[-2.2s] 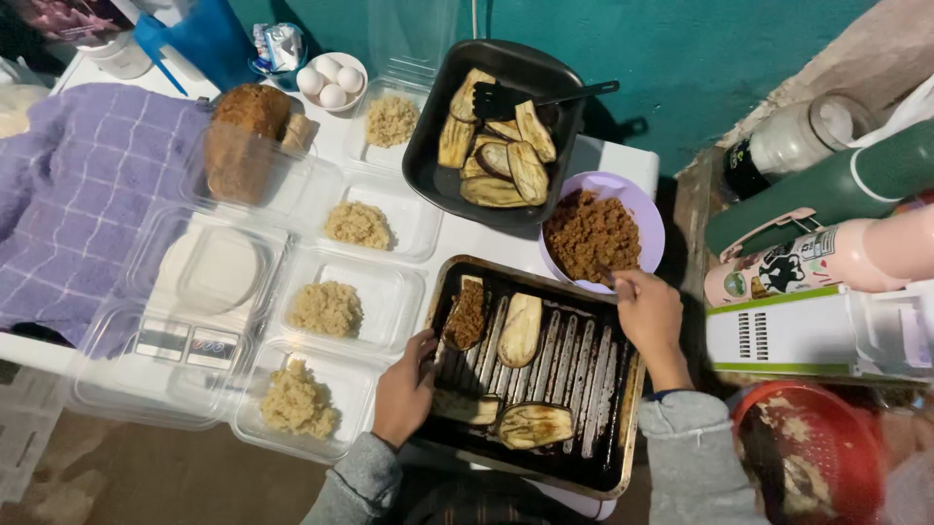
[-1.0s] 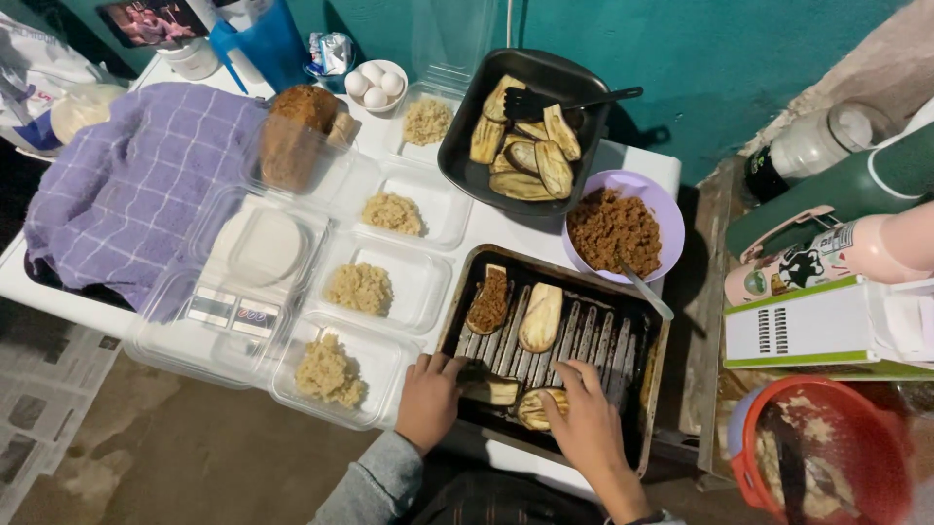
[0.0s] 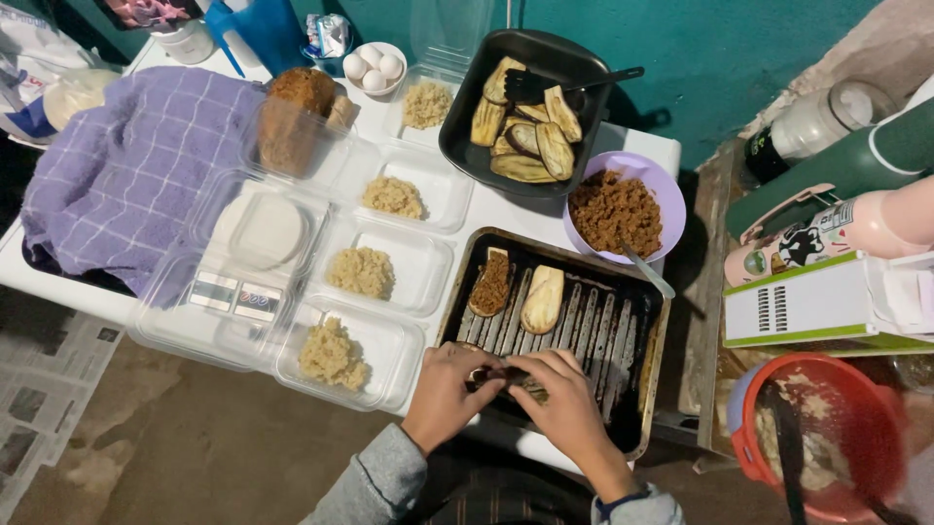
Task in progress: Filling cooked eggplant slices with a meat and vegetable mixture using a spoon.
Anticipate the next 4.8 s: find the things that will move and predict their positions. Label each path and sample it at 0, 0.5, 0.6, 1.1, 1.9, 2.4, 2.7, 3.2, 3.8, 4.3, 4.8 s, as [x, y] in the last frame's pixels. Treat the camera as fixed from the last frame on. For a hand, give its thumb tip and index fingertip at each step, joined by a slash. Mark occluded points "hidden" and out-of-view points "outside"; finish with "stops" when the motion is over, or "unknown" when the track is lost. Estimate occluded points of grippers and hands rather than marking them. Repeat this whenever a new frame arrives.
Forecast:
metal spoon: [645, 268] [645, 268] [645, 268] [645, 268] [645, 268] [645, 268] [645, 268] [645, 268] [645, 268] [625, 241] [622, 230]
cooked eggplant slice: [506, 376] [580, 348] [595, 347] [579, 362] [526, 341] [489, 298] [489, 294] [485, 292] [485, 282] stops
left hand: [499, 385]/[497, 367] [446, 355]/[435, 326] [443, 357]/[434, 328] [491, 366]/[484, 330] [491, 338]/[492, 337] [484, 326]/[484, 333] [485, 328]/[486, 334] [473, 323]/[475, 327] [475, 329]/[474, 327] [471, 320]/[460, 320] [476, 322]/[468, 318]
right hand: [513, 391]/[515, 360] [573, 354]/[583, 338] [592, 354]/[602, 339] [585, 353]/[591, 338] [552, 345]/[548, 335] [499, 266]/[501, 255] [495, 264]/[498, 254] [482, 289]/[489, 270] [483, 296]/[489, 270] [614, 250]/[633, 239] [635, 248]/[631, 240]

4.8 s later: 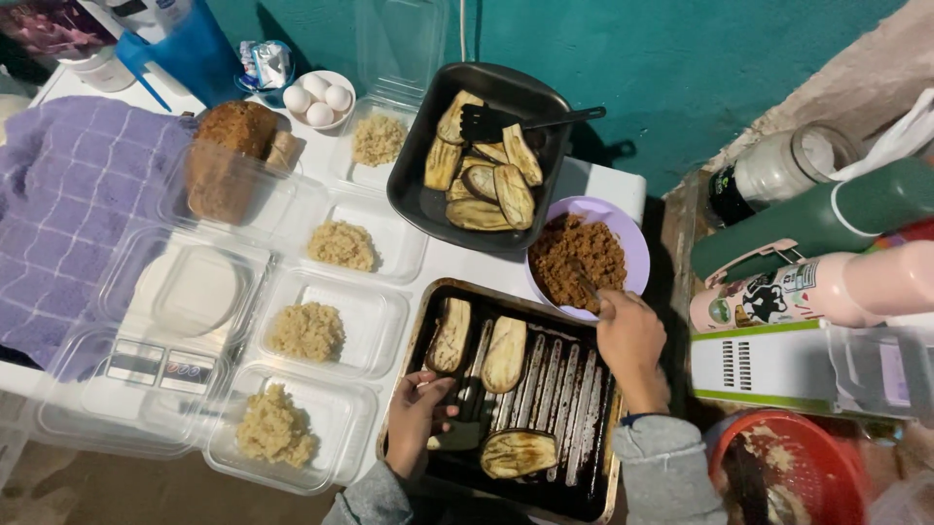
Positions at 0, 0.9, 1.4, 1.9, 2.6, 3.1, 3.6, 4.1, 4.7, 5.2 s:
metal spoon: [593, 292] [587, 296] [573, 287] [582, 293] [571, 290] [577, 294] [588, 302] [587, 307] [583, 306] [576, 300]
right hand: [607, 303]/[603, 294] [602, 309]/[602, 297] [582, 293]/[582, 282] [591, 300]/[595, 292] [583, 300]/[581, 292] [591, 305]/[586, 296] [594, 312]/[597, 302] [591, 315]/[595, 306] [590, 310]/[593, 301] [588, 309]/[589, 299]

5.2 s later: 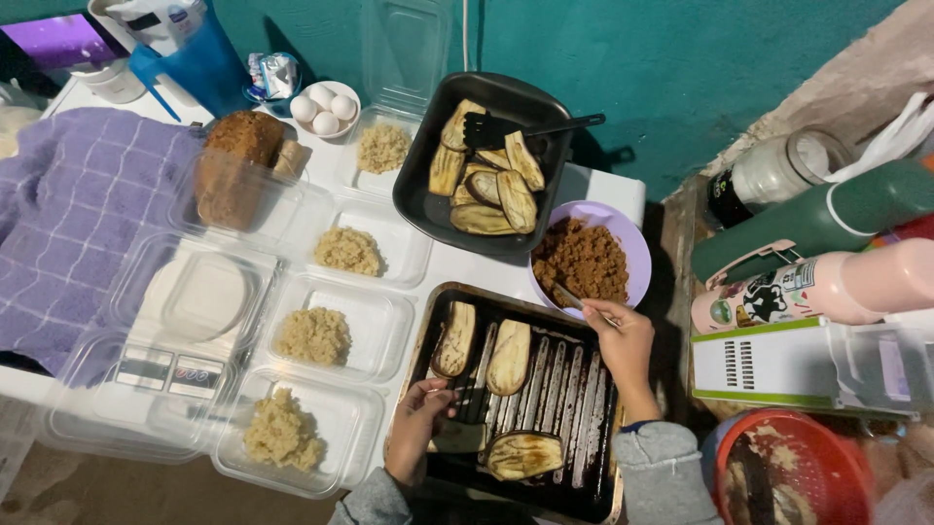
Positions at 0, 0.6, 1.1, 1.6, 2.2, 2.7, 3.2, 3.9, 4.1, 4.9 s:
metal spoon: [575, 299] [580, 297] [596, 300] [594, 301] [528, 335] [494, 349] [485, 360] [488, 361] [488, 358] [492, 352]
left hand: [445, 394]/[445, 383] [442, 394]/[444, 383] [442, 393]/[443, 384] [441, 393]/[444, 383] [436, 366]/[436, 352] [459, 337]/[450, 309] [459, 339]/[454, 315] [461, 336]/[453, 307] stops
right hand: [587, 309]/[588, 299] [597, 313]/[596, 304] [612, 317]/[611, 307] [609, 319]/[610, 309] [549, 357]/[548, 346] [507, 368]/[508, 360] [497, 384]/[495, 370] [497, 384]/[497, 373] [497, 383]/[496, 376] [508, 377]/[505, 368]

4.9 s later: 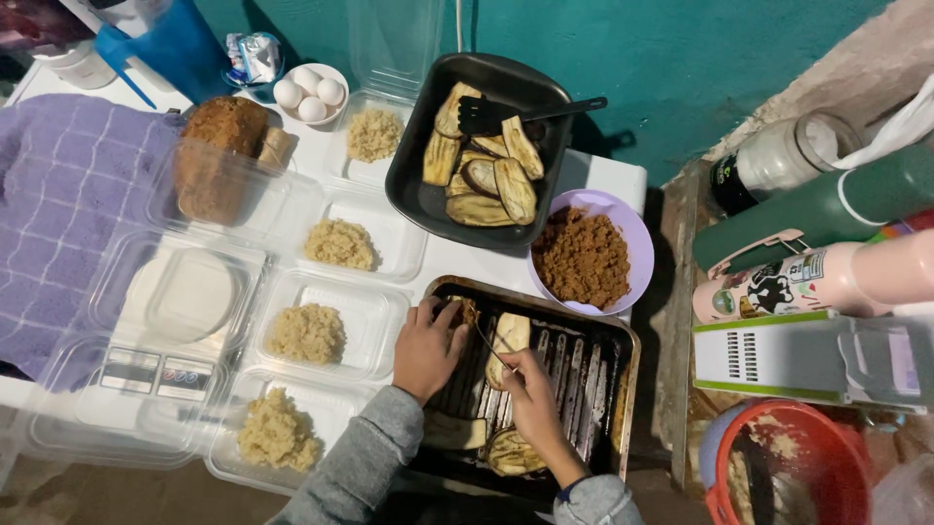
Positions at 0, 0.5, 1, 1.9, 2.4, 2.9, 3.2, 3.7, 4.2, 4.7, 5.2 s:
metal spoon: [489, 346] [495, 342] [502, 341] [493, 342] [487, 348] [489, 350] [488, 348] [488, 350] [495, 345] [523, 323] [621, 268]
left hand: [463, 328]/[454, 301] [480, 343]/[471, 303] [487, 348]/[465, 305] [472, 353]/[467, 319] [464, 357]/[458, 322] [466, 360]/[458, 326] [463, 353]/[442, 319] [462, 350]/[443, 314] [464, 360]/[453, 325] [455, 368]/[451, 333] [445, 379]/[440, 344]
right hand: [505, 370]/[502, 362] [510, 361]/[507, 354] [520, 360]/[519, 352] [504, 381]/[502, 370] [503, 380]/[503, 369] [510, 381]/[508, 372] [509, 380]/[509, 373] [509, 381]/[508, 371] [513, 374]/[510, 367] [554, 356]/[547, 351] [637, 307]/[637, 287]

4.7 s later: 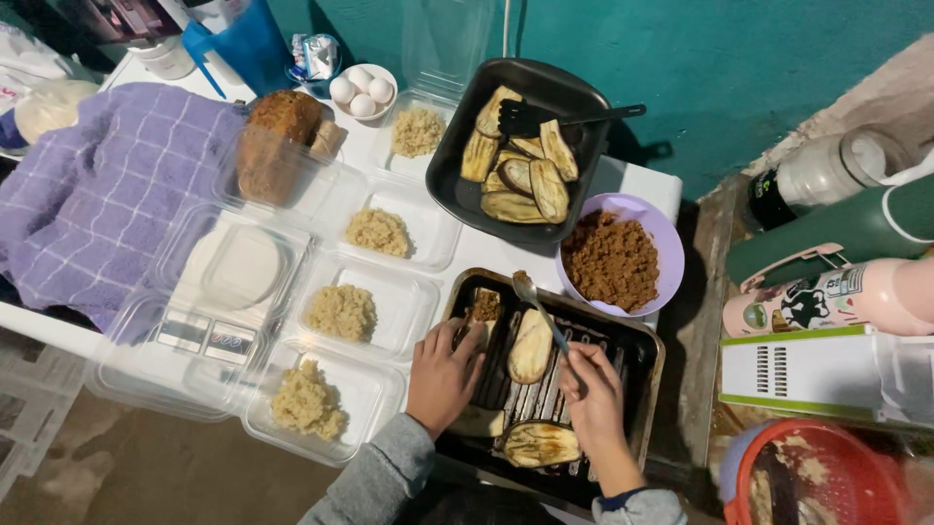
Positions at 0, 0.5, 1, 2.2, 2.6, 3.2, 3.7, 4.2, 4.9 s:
metal spoon: [549, 321] [650, 273] [622, 275] [614, 306] [527, 360] [517, 343] [515, 356] [525, 359] [511, 355]
left hand: [480, 357]/[478, 322] [470, 366]/[468, 332] [463, 369]/[460, 337] [452, 363]/[449, 338] [456, 362]/[449, 338] [474, 353]/[471, 329] [472, 351]/[467, 329] [460, 347]/[460, 329] [473, 343]/[461, 323]
right hand: [578, 355]/[571, 350] [665, 313]/[666, 294] [635, 286]/[629, 274] [630, 330]/[629, 315] [554, 377]/[548, 364] [539, 348]/[537, 341] [539, 355]/[538, 364] [552, 378]/[547, 369] [532, 383]/[527, 365]

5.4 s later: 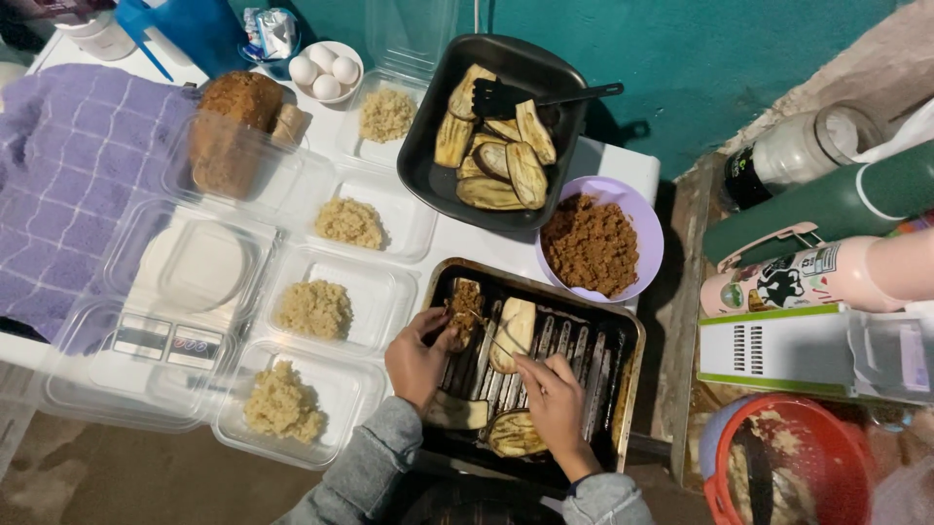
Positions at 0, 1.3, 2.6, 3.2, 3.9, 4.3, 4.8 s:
metal spoon: [499, 332] [500, 326] [494, 342] [589, 276] [582, 282] [597, 281] [566, 314]
left hand: [454, 329]/[439, 310] [443, 321]/[436, 286] [445, 340]/[434, 294] [435, 339]/[425, 295] [426, 347]/[416, 299] [425, 338]/[413, 300] [427, 343]/[420, 316]
right hand: [521, 369]/[519, 352] [520, 350]/[514, 334] [513, 372]/[509, 357] [604, 295]/[610, 283] [598, 295]/[596, 288] [610, 301]/[611, 291] [591, 339]/[590, 326]

